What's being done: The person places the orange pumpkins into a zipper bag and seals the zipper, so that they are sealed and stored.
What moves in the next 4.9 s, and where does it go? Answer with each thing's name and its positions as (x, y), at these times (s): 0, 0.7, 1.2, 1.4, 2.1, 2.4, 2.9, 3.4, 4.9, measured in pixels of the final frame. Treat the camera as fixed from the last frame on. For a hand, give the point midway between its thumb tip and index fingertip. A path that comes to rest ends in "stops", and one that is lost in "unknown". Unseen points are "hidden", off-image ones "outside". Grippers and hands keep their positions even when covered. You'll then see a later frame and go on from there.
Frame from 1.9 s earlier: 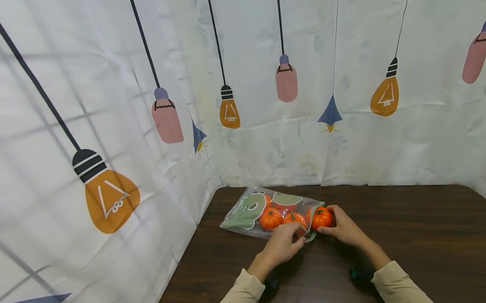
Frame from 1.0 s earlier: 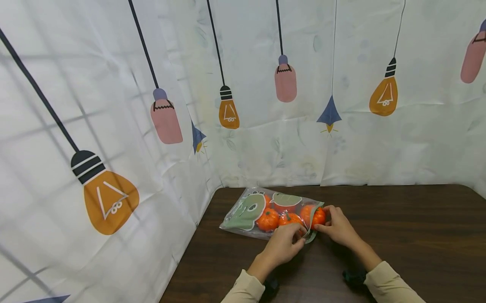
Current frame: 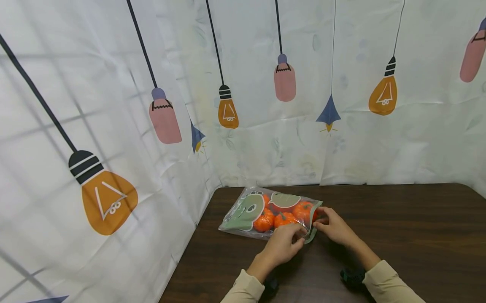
left hand: (300, 240) (300, 241) (301, 243) (301, 243) (305, 246) (307, 249) (297, 252) (301, 249) (302, 239)
right hand: (309, 219) (303, 221) (301, 220) (304, 218) (310, 213) (311, 215) (312, 217) (312, 230) (306, 240)

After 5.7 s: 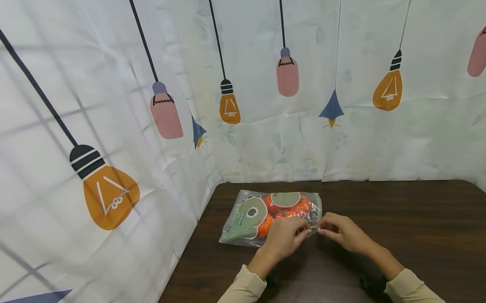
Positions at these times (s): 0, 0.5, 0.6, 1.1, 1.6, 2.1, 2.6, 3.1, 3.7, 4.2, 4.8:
clear zipper bag with green cartoon print: (273, 215) (277, 216) (278, 216) (283, 216) (291, 216) (296, 215) (299, 215) (301, 214) stops
small orange pumpkin: (301, 206) (307, 208) (308, 208) (316, 210) (326, 213) (334, 213) (337, 215) (339, 216) stops
left hand: (305, 233) (306, 233) (306, 233) (306, 233) (307, 233) (307, 233) (308, 232) (306, 230) (306, 230) (310, 234) (321, 249)
right hand: (313, 234) (319, 231) (320, 230) (327, 226) (336, 223) (344, 220) (350, 218) (356, 216) (365, 215) (365, 216) (352, 212)

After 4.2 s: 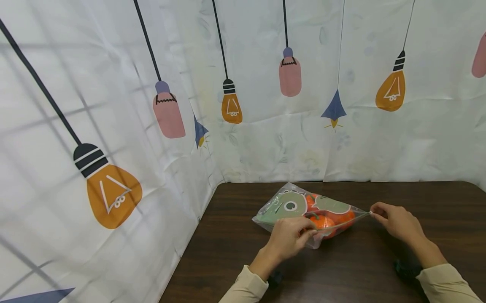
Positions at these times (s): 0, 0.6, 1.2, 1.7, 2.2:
small orange pumpkin: (344, 218) (343, 217) (339, 213) (332, 208) (329, 207)
left hand: (312, 234) (323, 249) (333, 260) (327, 253) (319, 253)
right hand: (367, 217) (354, 212) (340, 218) (338, 222) (337, 222)

